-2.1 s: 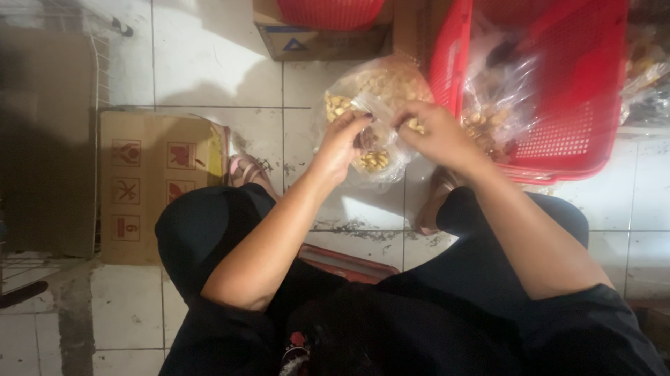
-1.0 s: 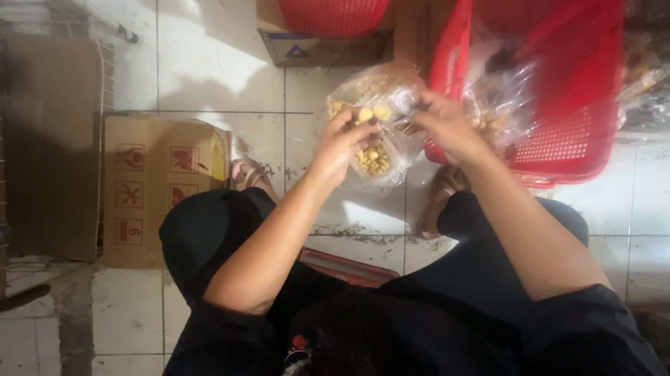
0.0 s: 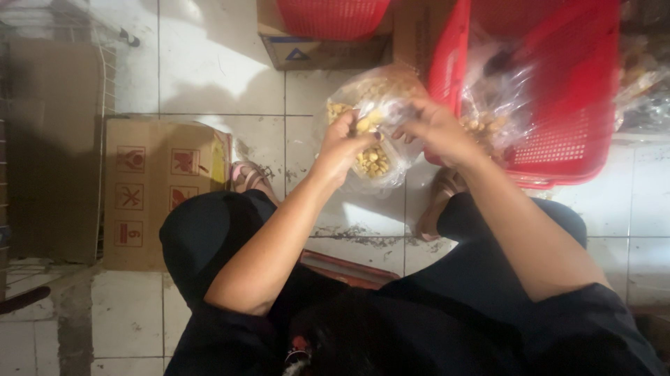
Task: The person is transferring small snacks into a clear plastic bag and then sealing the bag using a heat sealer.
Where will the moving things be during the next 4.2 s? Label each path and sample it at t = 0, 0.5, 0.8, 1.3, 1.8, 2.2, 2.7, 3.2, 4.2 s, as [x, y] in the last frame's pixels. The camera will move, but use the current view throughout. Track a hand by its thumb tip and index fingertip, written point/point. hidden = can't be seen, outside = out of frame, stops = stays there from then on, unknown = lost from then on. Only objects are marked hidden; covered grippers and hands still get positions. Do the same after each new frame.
small clear plastic bag: [385, 115] [379, 120] [377, 119] [377, 116] [377, 115] [380, 119] [381, 120] [378, 119] [384, 131]
handful of small yellow snacks: [368, 121] [363, 121] [369, 127] [379, 136] [377, 139] [380, 139] [383, 139] [386, 139] hidden
left hand: [377, 138]/[372, 116] [372, 127]/[367, 115] [372, 124]/[371, 112] [369, 124]/[372, 114] [378, 121]/[379, 115] [372, 120]/[378, 114] [375, 124]/[385, 120] [378, 137]/[379, 128] [385, 148]/[391, 140]
right hand: [400, 128]/[391, 113] [384, 142]/[381, 116] [387, 142]/[382, 121] [390, 140]/[385, 125] [391, 134]/[391, 135] [390, 139]/[392, 141] [398, 129]/[395, 122] [396, 126]/[393, 119] [392, 137]/[393, 133]

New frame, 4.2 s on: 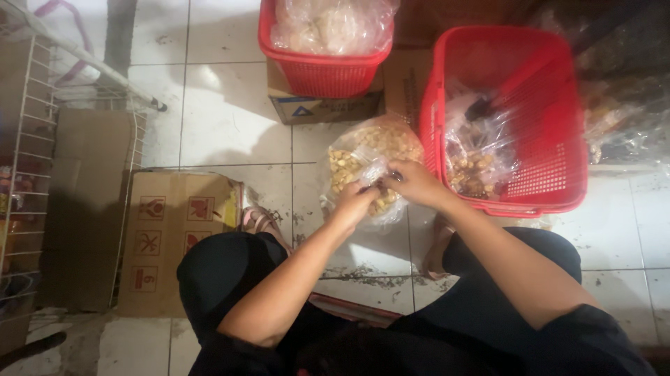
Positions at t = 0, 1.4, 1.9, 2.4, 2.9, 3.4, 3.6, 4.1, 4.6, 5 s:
small clear plastic bag: [377, 175] [382, 187] [383, 186] [382, 184] [380, 165] [383, 161] [406, 159] [434, 146] [434, 171] [409, 197]
handful of small yellow snacks: hidden [398, 205] [396, 205] [395, 204] [391, 197] [386, 188] [384, 184] hidden hidden hidden
left hand: [379, 191]/[384, 183] [383, 194]/[391, 192] [376, 192]/[382, 192] [372, 188]/[381, 190] [370, 178]/[370, 162] [384, 180]/[382, 170] [395, 190]/[395, 185] [412, 183]/[415, 187] [423, 198]/[417, 201] [398, 203]/[400, 201]
right hand: [384, 181]/[385, 177] [388, 184]/[388, 177] [386, 186]/[386, 174] [386, 186]/[388, 180] [392, 175]/[387, 150] [397, 170]/[391, 161] [433, 133]/[437, 123] [414, 169]/[405, 170] [537, 137]/[526, 142] [424, 207]/[410, 175]

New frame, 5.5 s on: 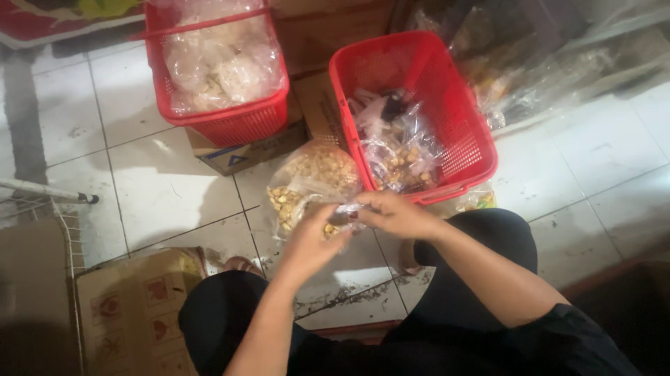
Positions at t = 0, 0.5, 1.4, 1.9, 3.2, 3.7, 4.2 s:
small clear plastic bag: [343, 214] [344, 215] [342, 196] [313, 207] [324, 210] stops
handful of small yellow snacks: [331, 229] hidden hidden [319, 189] hidden hidden hidden
left hand: [350, 231]/[345, 209] [344, 225]/[350, 220] [332, 215]/[328, 204] [302, 201]/[304, 184] [320, 209]/[316, 203] [317, 212]/[315, 194] [320, 202]/[314, 188]
right hand: [356, 215]/[346, 214] [349, 220]/[341, 216] [366, 181]/[362, 175] [339, 232]/[331, 228] [336, 225]/[331, 203] [337, 203]/[332, 193] [329, 214]/[327, 197]

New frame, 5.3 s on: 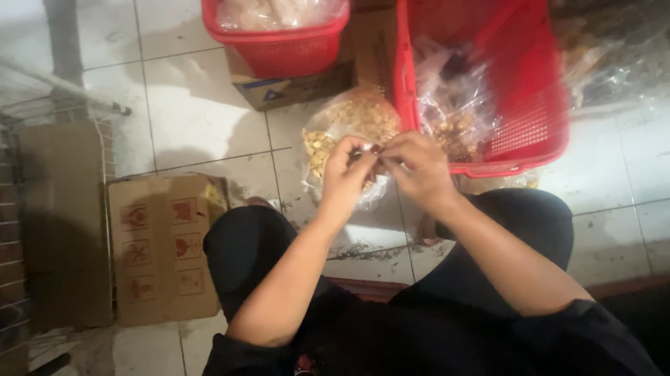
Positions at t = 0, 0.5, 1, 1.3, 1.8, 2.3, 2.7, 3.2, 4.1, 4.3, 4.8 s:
small clear plastic bag: [374, 157] [375, 154] [377, 158] [376, 162] [384, 154] [377, 154] [372, 156] [367, 161] [379, 159] [381, 156] [397, 164]
left hand: [375, 153]/[373, 152] [368, 156]/[369, 148] [378, 167]/[377, 151] [375, 167]/[374, 158] [380, 166]/[383, 153] [371, 159]/[374, 149] [362, 157]/[367, 134] [360, 151]/[358, 150] [382, 157]/[375, 145] [390, 165]/[375, 154] [397, 179]/[401, 171]
right hand: [384, 159]/[383, 154] [391, 162]/[383, 142] [392, 161]/[386, 143] [385, 161]/[389, 152] [387, 152]/[391, 147] [382, 154]/[381, 146] [385, 155]/[387, 146] [377, 170]/[377, 157] [381, 163]/[377, 158] [389, 158]/[382, 151] [421, 140]/[420, 136]

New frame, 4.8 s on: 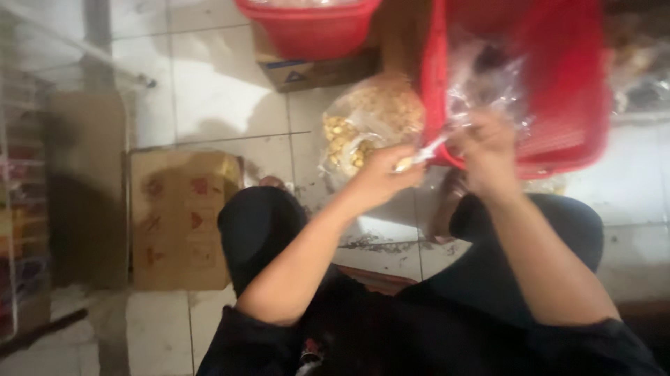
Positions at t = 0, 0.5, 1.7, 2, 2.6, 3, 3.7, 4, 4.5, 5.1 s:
small clear plastic bag: [424, 155] [437, 136] hidden hidden hidden hidden hidden hidden hidden hidden
small clear plastic bag: hidden hidden hidden hidden [370, 127] [373, 126] [382, 127] [398, 136] [399, 107] [386, 97]
left hand: [423, 171]/[427, 163] [421, 169]/[416, 155] [366, 163]/[363, 149] [368, 163]/[364, 148] [356, 120]/[359, 119] [351, 119]/[355, 119] [373, 134]/[373, 134] [379, 140]/[382, 135] [357, 122]/[358, 122] [336, 114]/[350, 116]
right hand: [452, 132]/[452, 127] [468, 108]/[464, 112] [386, 153]/[384, 148] [379, 142]/[374, 131] [383, 131]/[383, 132] [394, 127]/[390, 136] [393, 136]/[392, 115] [416, 116]/[410, 116] [454, 93]/[452, 94] [451, 99]/[459, 88]

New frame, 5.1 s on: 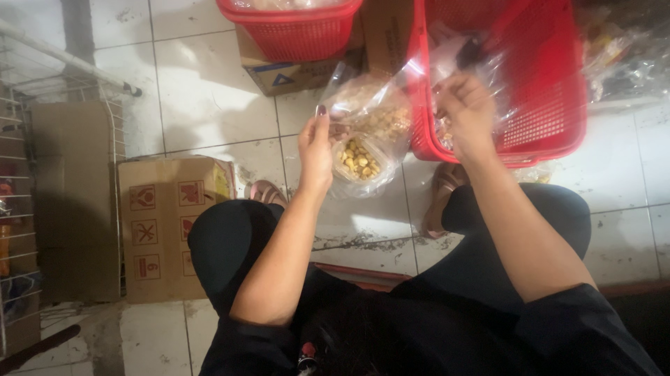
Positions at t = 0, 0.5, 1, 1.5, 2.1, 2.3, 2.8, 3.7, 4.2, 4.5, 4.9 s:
small clear plastic bag: [375, 96] [371, 122] [366, 117] [350, 126] [371, 137] [374, 139] [372, 130] [379, 137] [368, 150] [366, 147] [373, 147]
left hand: [326, 114]/[340, 116] [338, 117]/[346, 112] [344, 120]/[349, 116] [313, 109]/[319, 104] [368, 132]/[359, 106] [371, 134]/[370, 131] [348, 117]/[353, 122] [183, 166]/[188, 165] [217, 190]/[220, 192] [219, 186]/[222, 187] [219, 178]/[221, 178]
right hand: [437, 96]/[444, 85] [401, 133]/[402, 117] [382, 139]/[383, 118] [369, 161]/[367, 155] [387, 142]/[382, 134] [384, 142]/[381, 135] [394, 120]/[392, 120] [400, 117]/[398, 115] [387, 130]/[385, 127] [385, 125]/[383, 123] [383, 125]/[382, 123]

